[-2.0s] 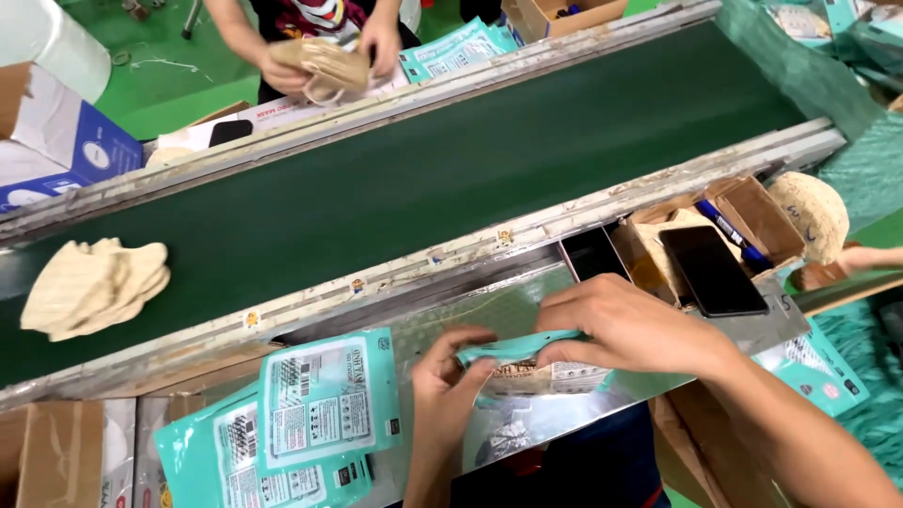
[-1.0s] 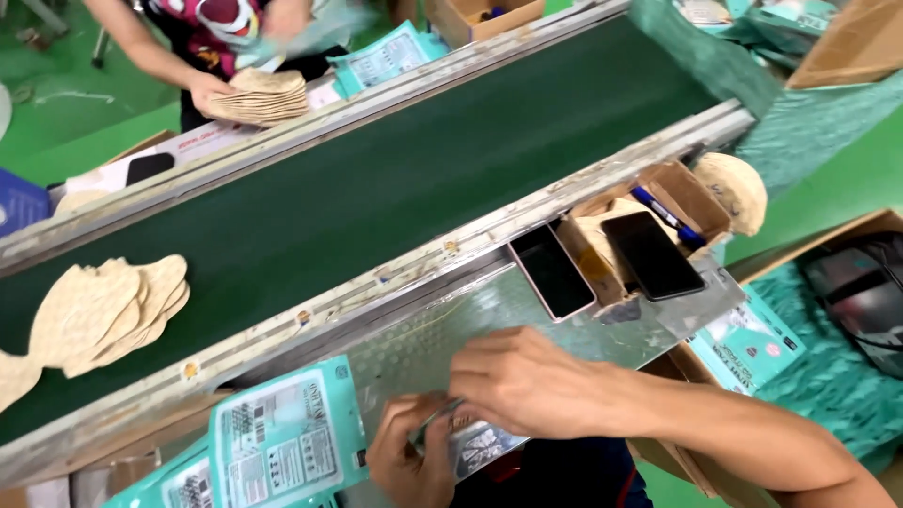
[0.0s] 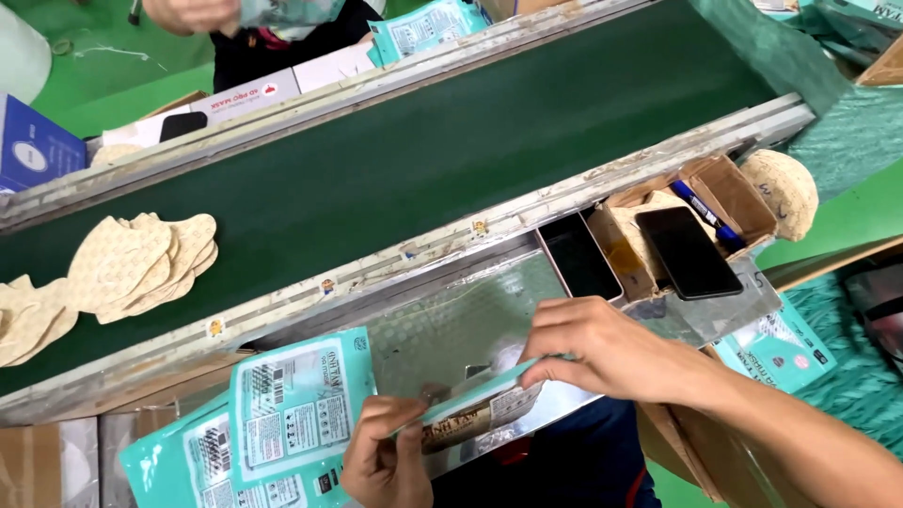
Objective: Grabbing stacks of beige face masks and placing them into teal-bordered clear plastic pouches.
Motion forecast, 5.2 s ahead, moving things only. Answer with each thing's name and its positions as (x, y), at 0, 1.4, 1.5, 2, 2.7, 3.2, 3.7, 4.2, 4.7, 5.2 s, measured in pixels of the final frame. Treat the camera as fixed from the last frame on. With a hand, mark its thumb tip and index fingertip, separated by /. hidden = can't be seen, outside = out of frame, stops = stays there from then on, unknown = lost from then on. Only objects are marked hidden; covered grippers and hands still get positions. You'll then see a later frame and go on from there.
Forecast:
stack of empty teal pouches: (301, 406) (301, 406) (301, 406) (301, 406) (301, 406) (262, 435) (225, 488) (221, 499) stops
stack of beige face masks: hidden hidden hidden hidden (14, 332) (14, 332) (14, 332) (14, 332) (84, 291) (119, 301)
teal-bordered clear pouch: (303, 402) (303, 402) (303, 402) (303, 402) (303, 402) (267, 427) (236, 479) (225, 497) stops
left hand: (413, 415)/(416, 412) (447, 401)/(447, 400) (460, 399)/(457, 390) (464, 416)/(453, 419) (336, 423)/(309, 405) outside/(249, 507) (267, 488)/(223, 482) outside outside outside
right hand: (527, 388)/(526, 368) (508, 415)/(501, 373) (506, 415)/(511, 395) (524, 446)/(501, 399) (658, 176)/(652, 182) (305, 397)/(288, 344) (240, 378)/(227, 340) (101, 234)/(171, 205) (124, 251)/(177, 217) (183, 280)/(180, 242)

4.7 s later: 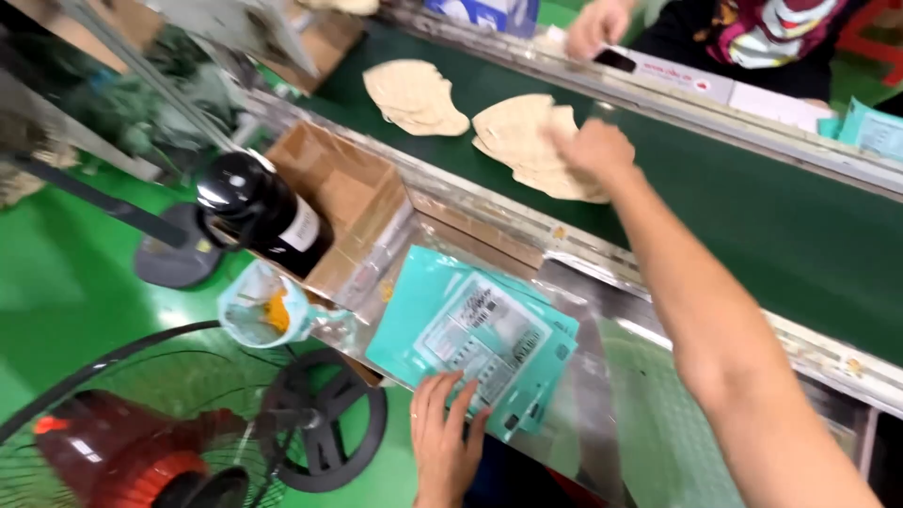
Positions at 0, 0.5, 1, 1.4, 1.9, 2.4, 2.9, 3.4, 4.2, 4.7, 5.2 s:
stack of beige face masks: (539, 147) (549, 173) (668, 458) (732, 462) (728, 455) (728, 468) (722, 465) (736, 475) (722, 467) (653, 502) (633, 493)
left hand: (485, 410)/(471, 382) (482, 409)/(471, 377) (635, 491)/(625, 390) (663, 473)/(668, 396) (647, 449)/(654, 414) (685, 506)/(687, 414) (691, 494)/(692, 418) outside/(708, 430) outside (648, 491)/(632, 463) (559, 450)/(546, 425)
right hand: (546, 131)/(586, 136) (557, 185)/(570, 154) (694, 459)/(675, 380) (737, 490)/(795, 405) (738, 502)/(774, 396) outside/(765, 409) outside/(759, 412) outside/(742, 417) (716, 475)/(693, 455) outside/(648, 498) outside/(627, 453)

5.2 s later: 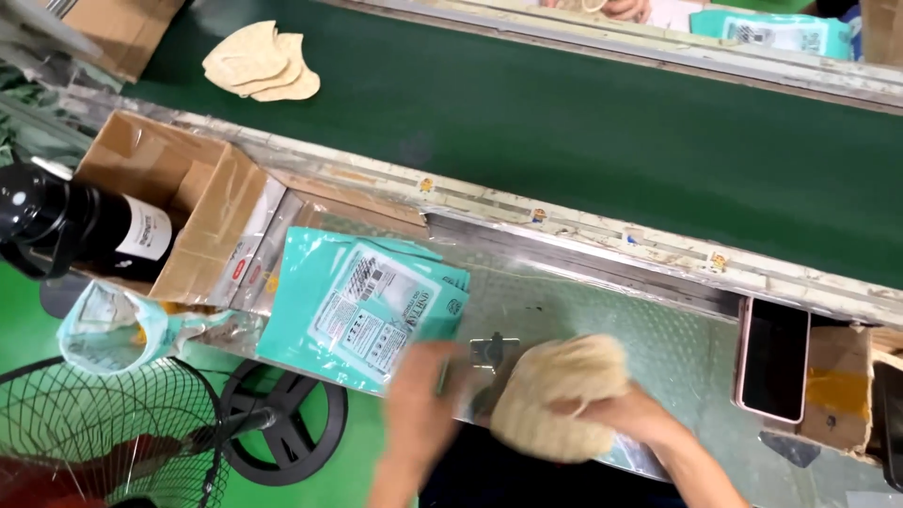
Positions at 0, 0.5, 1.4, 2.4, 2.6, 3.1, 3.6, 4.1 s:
stack of beige face masks: (560, 398) (594, 375) (502, 389) (594, 396) (627, 421) (667, 438) (714, 444) (681, 450)
teal-bordered clear pouch: (374, 315) (379, 313) (410, 334) (545, 320) (547, 334) (576, 341) stops
left hand: (476, 373)/(459, 353) (435, 357)/(416, 333) (442, 391)/(426, 392) (545, 362)/(537, 357) (563, 387)/(558, 381) (620, 398)/(613, 382) (625, 395)/(616, 393) (634, 389)/(617, 392)
right hand: (565, 412)/(558, 365) (592, 385)/(591, 358) (500, 408)/(496, 364) (586, 407)/(579, 366) (627, 432)/(616, 395) (671, 446)/(661, 431) (704, 438)/(707, 423) (652, 441)/(666, 427)

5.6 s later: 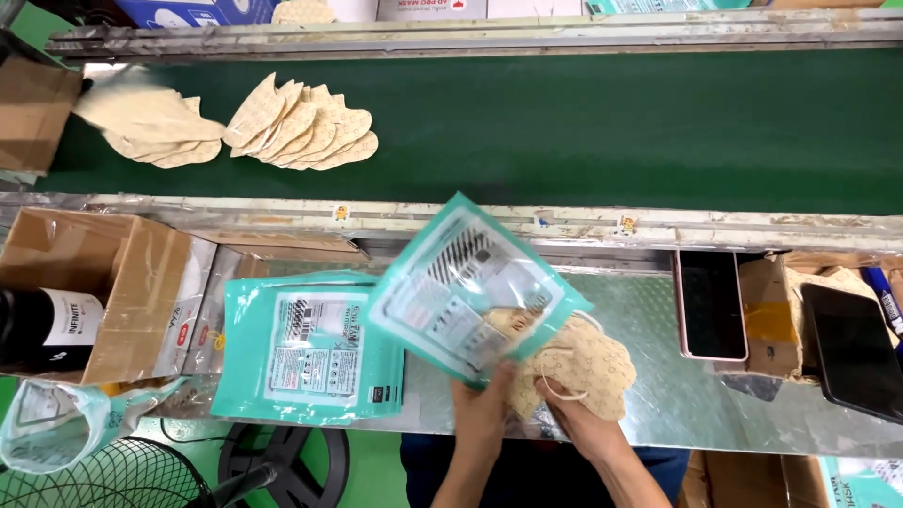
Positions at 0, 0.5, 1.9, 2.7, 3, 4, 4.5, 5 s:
stack of beige face masks: (567, 361) (542, 359) (561, 323) (519, 312) (517, 302) (486, 292) (480, 294) (479, 299)
teal-bordered clear pouch: (474, 291) (471, 284) (516, 276) (504, 301) (510, 302) (489, 292) (482, 297) (480, 299)
left hand: (508, 363)/(497, 345) (494, 357)/(494, 345) (509, 361)/(517, 358) (531, 380)/(530, 351) (543, 394)/(546, 370) (495, 362)/(484, 341) (462, 352)/(470, 339) (465, 358)/(479, 348)
right hand: (542, 384)/(543, 366) (583, 406)/(562, 364) (569, 354)/(562, 339) (543, 374)/(544, 372) (543, 343)/(532, 324) (521, 360)/(514, 352) (522, 374)/(504, 357) (513, 372)/(510, 346)

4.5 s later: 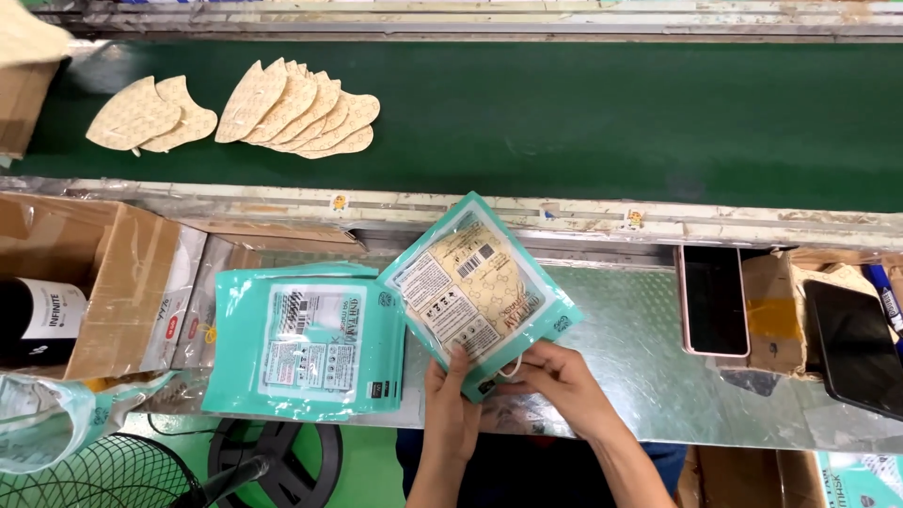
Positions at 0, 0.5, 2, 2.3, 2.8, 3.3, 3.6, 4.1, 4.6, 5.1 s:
stack of beige face masks: (477, 289) (475, 294) (560, 366) (556, 364) (561, 367) (556, 374) (549, 379) (553, 384) stops
teal-bordered clear pouch: (478, 292) (477, 294) (566, 352) (576, 351) (572, 351) (557, 358) (550, 369) (554, 377) (543, 375) (550, 379)
left hand: (458, 348)/(466, 335) (461, 354)/(475, 343) (532, 365)/(538, 349) (530, 380)/(544, 352) (523, 357)/(529, 342) (504, 361)/(511, 351) (507, 380)/(512, 367) (500, 390)/(508, 376) (477, 372)/(484, 361) (492, 391)/(499, 378)
right hand: (519, 371)/(501, 353) (510, 368)/(506, 342) (603, 357)/(589, 338) (622, 405)/(594, 369) (617, 379)/(604, 350) (621, 373)/(613, 328) (616, 400)/(624, 366) (612, 416)/(627, 390) (636, 409)/(624, 369) (627, 415)/(644, 392)

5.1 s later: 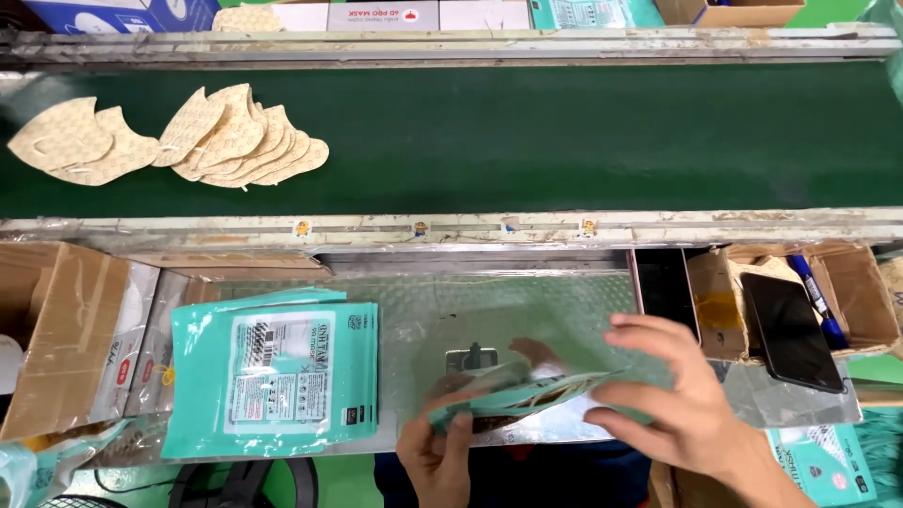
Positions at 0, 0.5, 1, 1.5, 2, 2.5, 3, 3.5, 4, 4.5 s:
teal-bordered clear pouch: (519, 392) (518, 398) (521, 400) (507, 395) (510, 392) (512, 389) (514, 390) (506, 394) (511, 388) (513, 371)
left hand: (465, 411)/(471, 397) (477, 429)/(481, 413) (467, 423)/(474, 407) (447, 398)/(453, 385) (448, 397)/(454, 384) (457, 413)/(462, 394) (463, 418)/(471, 404) (454, 412)/(458, 394) (471, 410)/(480, 392) (467, 364)/(472, 354)
right hand: (594, 420)/(606, 395) (576, 407)/(591, 385) (572, 411)/(579, 386) (575, 398)/(567, 378) (574, 399)/(565, 352) (572, 404)/(580, 375) (571, 403)/(582, 380) (578, 405)/(569, 375) (572, 411)/(567, 380) (568, 387)/(575, 373)

